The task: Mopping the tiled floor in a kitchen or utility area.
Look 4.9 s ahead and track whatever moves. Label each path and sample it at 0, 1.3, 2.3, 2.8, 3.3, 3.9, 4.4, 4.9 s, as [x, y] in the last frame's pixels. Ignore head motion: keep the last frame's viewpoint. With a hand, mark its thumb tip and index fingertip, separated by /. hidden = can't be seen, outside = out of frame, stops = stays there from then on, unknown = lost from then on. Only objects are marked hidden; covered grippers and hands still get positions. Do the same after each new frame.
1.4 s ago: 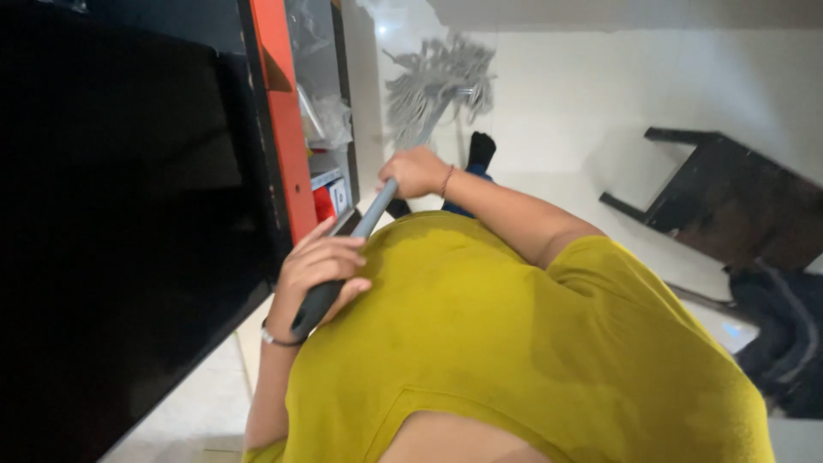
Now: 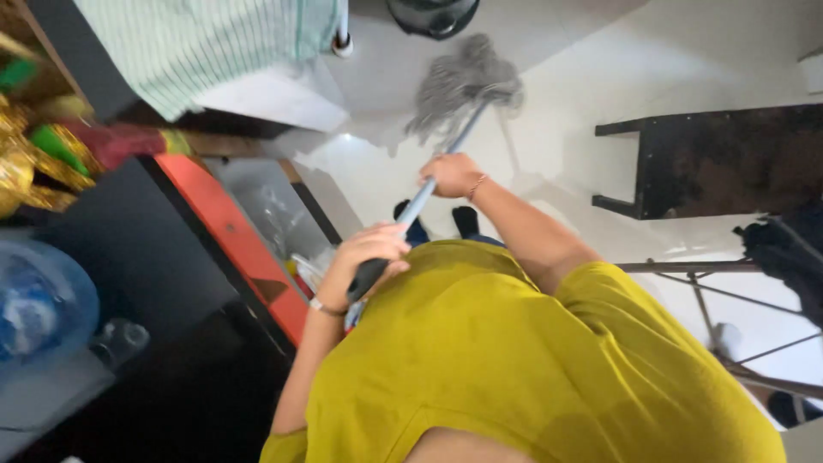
grey string mop with long handle: [451, 149] outside outside outside outside outside [719, 24] outside
left hand: [406, 266]/[397, 258] [763, 56]/[788, 34] outside outside outside [704, 110]/[702, 19] [643, 92]/[638, 104] outside
right hand: [423, 184]/[434, 185] [808, 8]/outside outside outside outside [701, 34]/[713, 38] [599, 92]/[611, 88] outside/[737, 6]

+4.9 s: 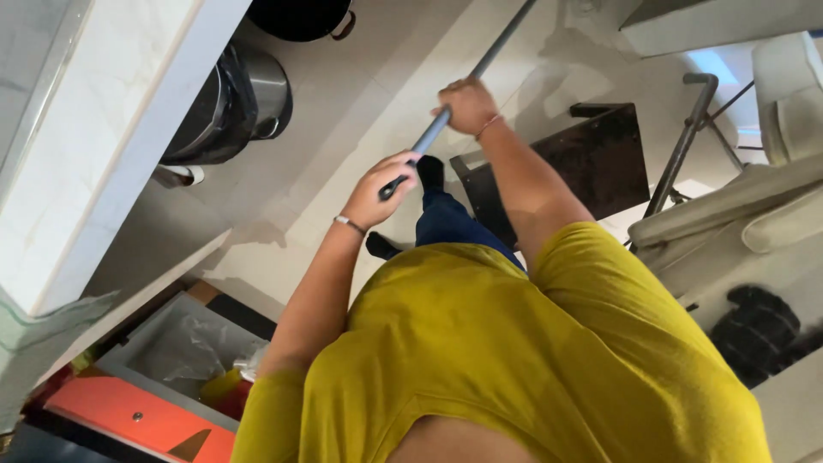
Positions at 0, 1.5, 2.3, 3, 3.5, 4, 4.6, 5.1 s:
grey string mop with long handle: [476, 73] [389, 113] [367, 245] [510, 62] [427, 55] [317, 260] [245, 387] [299, 239]
left hand: [412, 180]/[412, 178] [322, 270]/[329, 274] [250, 447]/[264, 440] [434, 178]/[429, 183] [377, 196]/[375, 201] [267, 448]/[261, 444] outside [276, 398]/[262, 403]
right hand: [432, 111]/[451, 112] [360, 171]/[371, 162] [325, 297]/[327, 290] [456, 95]/[461, 96] [387, 121]/[403, 114] [304, 301]/[320, 285] [278, 397]/[284, 382] [317, 250]/[334, 240]

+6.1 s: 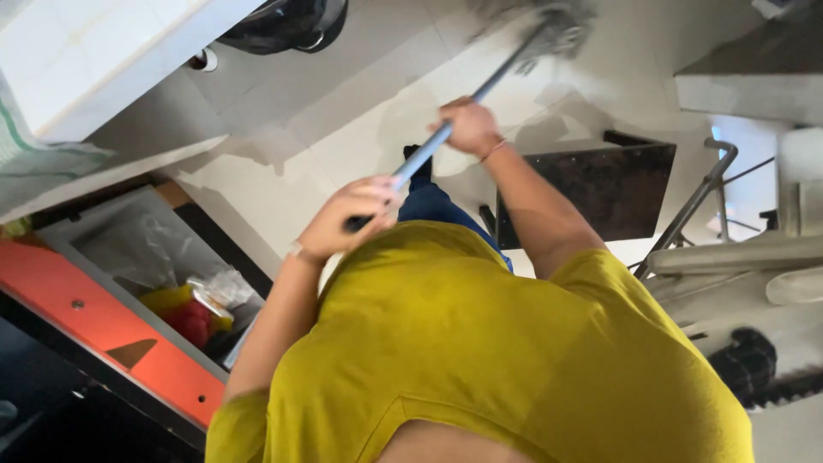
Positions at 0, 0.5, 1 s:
grey string mop with long handle: [478, 95] [412, 163] [185, 349]
left hand: [388, 220]/[384, 221] [318, 283]/[311, 278] outside
right hand: [430, 128]/[449, 128] [379, 176]/[391, 175] [213, 364]/[215, 355]

